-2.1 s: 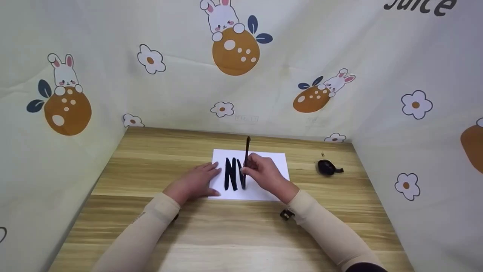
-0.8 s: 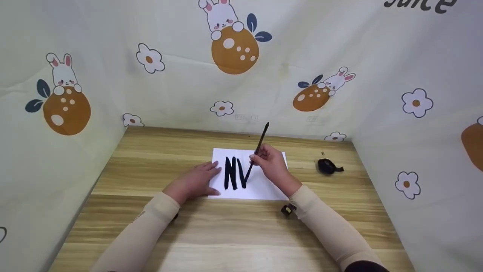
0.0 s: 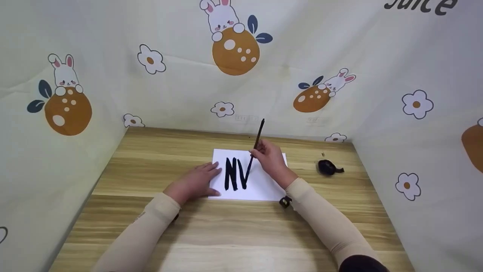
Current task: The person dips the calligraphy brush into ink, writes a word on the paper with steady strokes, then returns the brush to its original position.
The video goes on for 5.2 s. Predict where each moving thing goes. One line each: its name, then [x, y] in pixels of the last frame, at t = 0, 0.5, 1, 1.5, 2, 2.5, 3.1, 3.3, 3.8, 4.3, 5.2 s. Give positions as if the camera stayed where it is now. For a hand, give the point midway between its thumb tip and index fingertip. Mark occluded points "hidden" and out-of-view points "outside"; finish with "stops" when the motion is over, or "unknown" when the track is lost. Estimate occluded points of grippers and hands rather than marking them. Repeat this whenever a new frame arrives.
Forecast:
black calligraphy brush: [254, 149] [256, 143] [257, 140] [258, 138] [259, 138] [260, 137] [264, 137] [263, 140] [261, 144] [260, 145] [258, 148]
right hand: [249, 153] [250, 148] [251, 145] [252, 143] [252, 142] [253, 142] [257, 142] [257, 145] [254, 149] [253, 150] [252, 153]

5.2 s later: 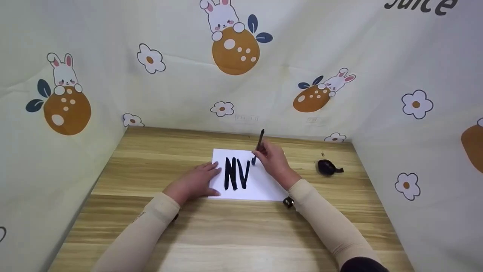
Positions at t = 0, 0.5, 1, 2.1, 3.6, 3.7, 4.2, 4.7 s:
black calligraphy brush: [258, 147] [258, 150] [257, 155] [258, 164] [278, 151] [278, 151] [274, 154] [270, 156]
right hand: [252, 153] [251, 156] [251, 162] [252, 173] [268, 156] [268, 156] [264, 157] [262, 159]

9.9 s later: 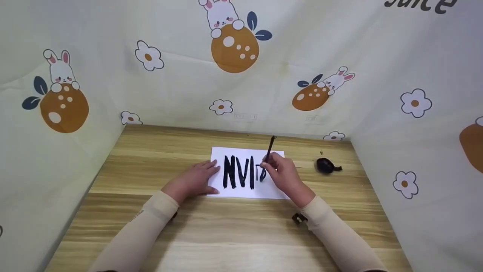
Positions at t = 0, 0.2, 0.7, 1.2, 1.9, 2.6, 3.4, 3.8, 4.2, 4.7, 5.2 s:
black calligraphy brush: [267, 159] [265, 158] [266, 157] [279, 151] [280, 147] [279, 149] [279, 154] [280, 158] [278, 162] [278, 166] [277, 169]
right hand: [259, 166] [257, 166] [256, 165] [269, 156] [272, 151] [270, 153] [270, 159] [270, 163] [269, 168] [269, 175] [269, 177]

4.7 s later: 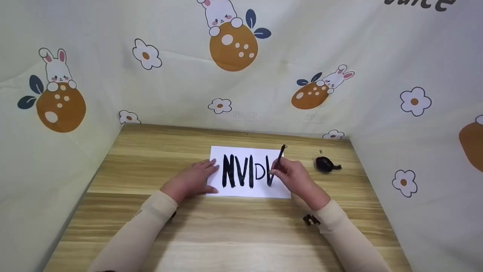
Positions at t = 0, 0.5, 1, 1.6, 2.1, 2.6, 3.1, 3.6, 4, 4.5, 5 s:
black calligraphy brush: [277, 165] [276, 168] [281, 161] [295, 151] [298, 151] [295, 155] [294, 158] [292, 161] [291, 163] [295, 159] [298, 153]
right hand: [268, 174] [268, 176] [272, 170] [284, 156] [286, 154] [284, 158] [283, 162] [281, 167] [280, 169] [284, 164] [287, 156]

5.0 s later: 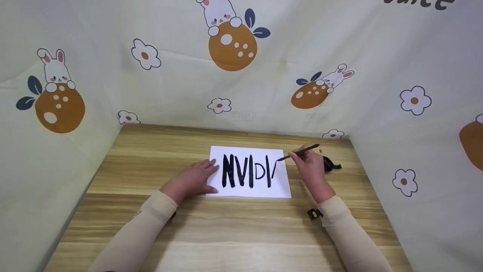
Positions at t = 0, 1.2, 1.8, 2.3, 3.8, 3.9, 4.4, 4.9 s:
black calligraphy brush: [298, 153] [301, 157] [304, 155] [299, 157] [308, 154] [309, 153] [306, 154] [320, 163]
right hand: [287, 155] [291, 164] [295, 162] [289, 160] [298, 158] [298, 157] [298, 153] [314, 159]

